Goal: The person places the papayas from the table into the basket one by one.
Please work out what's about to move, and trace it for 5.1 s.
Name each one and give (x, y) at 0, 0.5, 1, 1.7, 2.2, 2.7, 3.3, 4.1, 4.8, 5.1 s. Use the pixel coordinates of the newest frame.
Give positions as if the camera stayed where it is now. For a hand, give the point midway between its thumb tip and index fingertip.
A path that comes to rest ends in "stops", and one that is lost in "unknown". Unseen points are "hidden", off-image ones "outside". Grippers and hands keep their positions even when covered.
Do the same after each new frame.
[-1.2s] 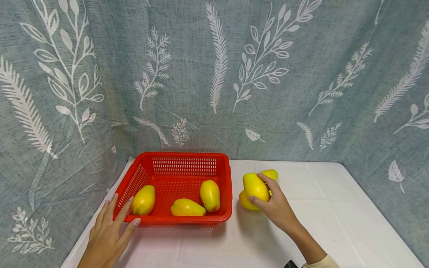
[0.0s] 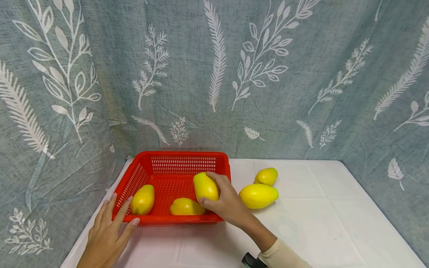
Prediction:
yellow papaya: (206, 188) (197, 202) stops
right hand: (195, 183) (194, 183) (202, 182) (229, 181) (249, 185) (263, 189) (264, 189) (254, 186) (251, 189) (248, 191)

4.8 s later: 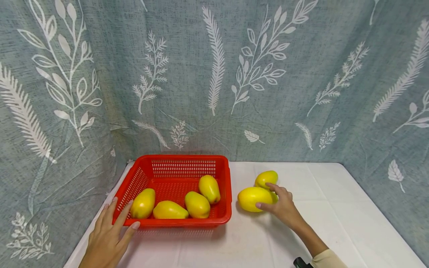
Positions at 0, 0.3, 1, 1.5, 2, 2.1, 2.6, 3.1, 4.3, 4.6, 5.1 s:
large yellow papaya: (257, 199) (254, 199) (248, 200) (249, 202) (259, 196) (260, 194) (262, 191) (252, 188) (199, 191) (191, 193) (183, 201)
right hand: (251, 192) (248, 194) (241, 197) (242, 199) (251, 194) (253, 193) (254, 189) (242, 187) (194, 189) (186, 190) (188, 188)

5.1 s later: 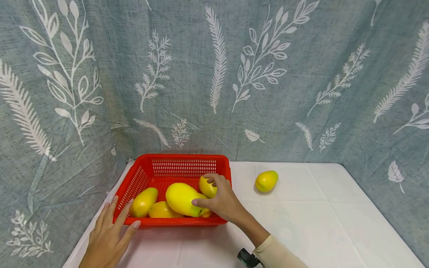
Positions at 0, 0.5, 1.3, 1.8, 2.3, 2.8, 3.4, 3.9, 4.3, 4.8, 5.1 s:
large yellow papaya: (184, 199) (180, 183) stops
right hand: (190, 186) (203, 180) (233, 178) (256, 181) (270, 185) (269, 182) (264, 179) (260, 176) (257, 174) stops

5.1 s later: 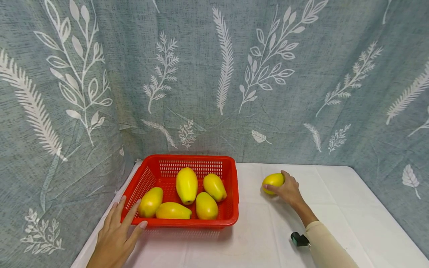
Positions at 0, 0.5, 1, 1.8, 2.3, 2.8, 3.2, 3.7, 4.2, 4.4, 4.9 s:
yellow-green papaya: (273, 183) (275, 180) (268, 178) (255, 182) (236, 184) (217, 189) (206, 192) (191, 201) (197, 203) stops
right hand: (264, 177) (265, 173) (259, 171) (245, 175) (225, 177) (206, 182) (195, 184) (198, 183) (202, 183) (204, 183) (227, 184)

